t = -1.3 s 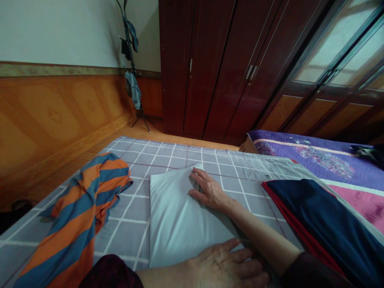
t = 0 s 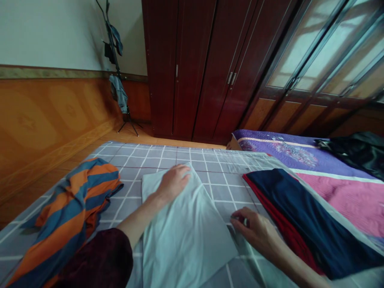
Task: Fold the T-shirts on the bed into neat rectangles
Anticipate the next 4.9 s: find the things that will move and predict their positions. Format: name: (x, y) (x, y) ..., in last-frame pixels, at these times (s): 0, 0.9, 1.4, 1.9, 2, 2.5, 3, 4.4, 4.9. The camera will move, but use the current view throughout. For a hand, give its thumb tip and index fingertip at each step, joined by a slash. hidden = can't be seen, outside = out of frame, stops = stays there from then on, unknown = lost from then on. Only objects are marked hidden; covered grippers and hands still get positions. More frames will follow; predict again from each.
folded light grey T-shirt: (183, 228) (187, 225) (258, 253) outside outside (353, 228) (281, 161) stops
left hand: (189, 177)/(192, 173) (174, 176)/(168, 178) (210, 190)/(205, 185) (304, 161)/(289, 158) (305, 159)/(291, 158) (267, 172)/(264, 170) (304, 194)/(296, 182) (280, 172)/(272, 160) (111, 177)/(96, 160)
right hand: (231, 217)/(232, 218) (234, 247)/(219, 229) (336, 285)/(280, 234) outside outside outside/(369, 243) (305, 246)/(310, 222) unknown

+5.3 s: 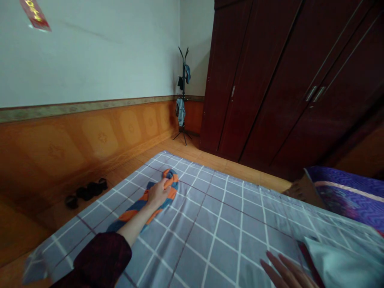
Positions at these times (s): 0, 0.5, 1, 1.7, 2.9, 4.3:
orange and blue striped T-shirt: (147, 204) (191, 215) (214, 220) (220, 221) (220, 217) (214, 202)
left hand: (169, 186)/(170, 181) (231, 253)/(235, 258) (208, 208)/(213, 193) (208, 219)/(221, 216) (198, 213)/(211, 199) (206, 202)/(208, 199)

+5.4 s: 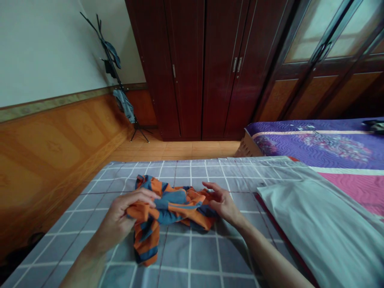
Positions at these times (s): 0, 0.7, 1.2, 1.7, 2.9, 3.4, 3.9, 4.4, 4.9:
orange and blue striped T-shirt: (168, 210) (171, 211) (171, 213) (173, 211) (124, 200) (204, 223) (198, 195) hidden (192, 254)
left hand: (142, 209)/(153, 208) (152, 195)/(155, 187) (155, 212)/(158, 211) (150, 196)/(151, 200) unknown
right hand: (209, 204)/(201, 186) (209, 198)/(205, 187) (212, 196)/(210, 195) (206, 197)/(205, 189) unknown

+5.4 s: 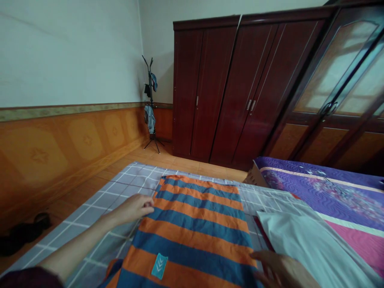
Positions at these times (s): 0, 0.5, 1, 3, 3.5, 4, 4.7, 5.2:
orange and blue striped T-shirt: (195, 236) (196, 218) (193, 214) (197, 218) (195, 218) (194, 224) (190, 226) (199, 224)
left hand: (152, 209)/(152, 213) (163, 176)/(164, 176) (164, 173)/(164, 170) (163, 174)/(164, 176) (162, 170)/(160, 169) (163, 177)/(159, 177) (160, 177)/(157, 179) (164, 171)/(164, 173)
right hand: (257, 266)/(248, 258) (237, 194)/(237, 196) (236, 190)/(236, 191) unknown

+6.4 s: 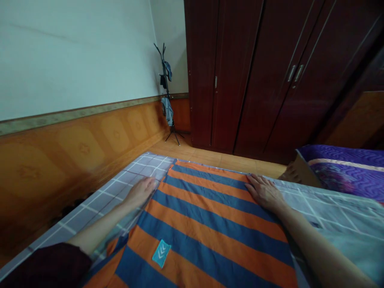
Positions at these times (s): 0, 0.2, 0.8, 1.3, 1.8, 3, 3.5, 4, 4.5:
left hand: (157, 185)/(158, 184) (146, 208)/(143, 212) (133, 230)/(132, 234) (129, 226)/(128, 226) (180, 184)/(177, 175) (198, 192)/(194, 178) (187, 185)/(188, 174) (182, 181)/(180, 172) (199, 197)/(199, 181)
right hand: (247, 185)/(248, 176) (246, 184)/(248, 176) (246, 184)/(247, 176) (246, 183)/(247, 176) (240, 187)/(241, 178) (209, 203)/(211, 185) (194, 185)/(195, 175) (197, 203)/(200, 186) (209, 249)/(211, 220)

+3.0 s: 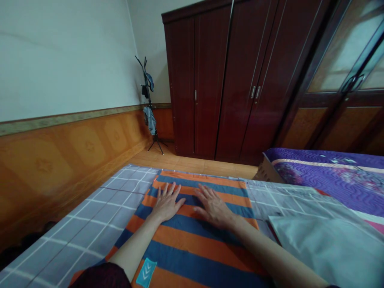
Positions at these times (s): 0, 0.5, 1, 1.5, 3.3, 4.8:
orange and blue striped T-shirt: (192, 240) (192, 240) (192, 240) (192, 240) (192, 240) (169, 259)
left hand: (184, 199)/(179, 186) (173, 194)/(173, 182) (167, 190)/(165, 182) (185, 204)/(184, 189) outside unknown
right hand: (194, 209)/(195, 191) (179, 193)/(180, 183) (184, 211)/(185, 193) (197, 254)/(197, 225) outside outside

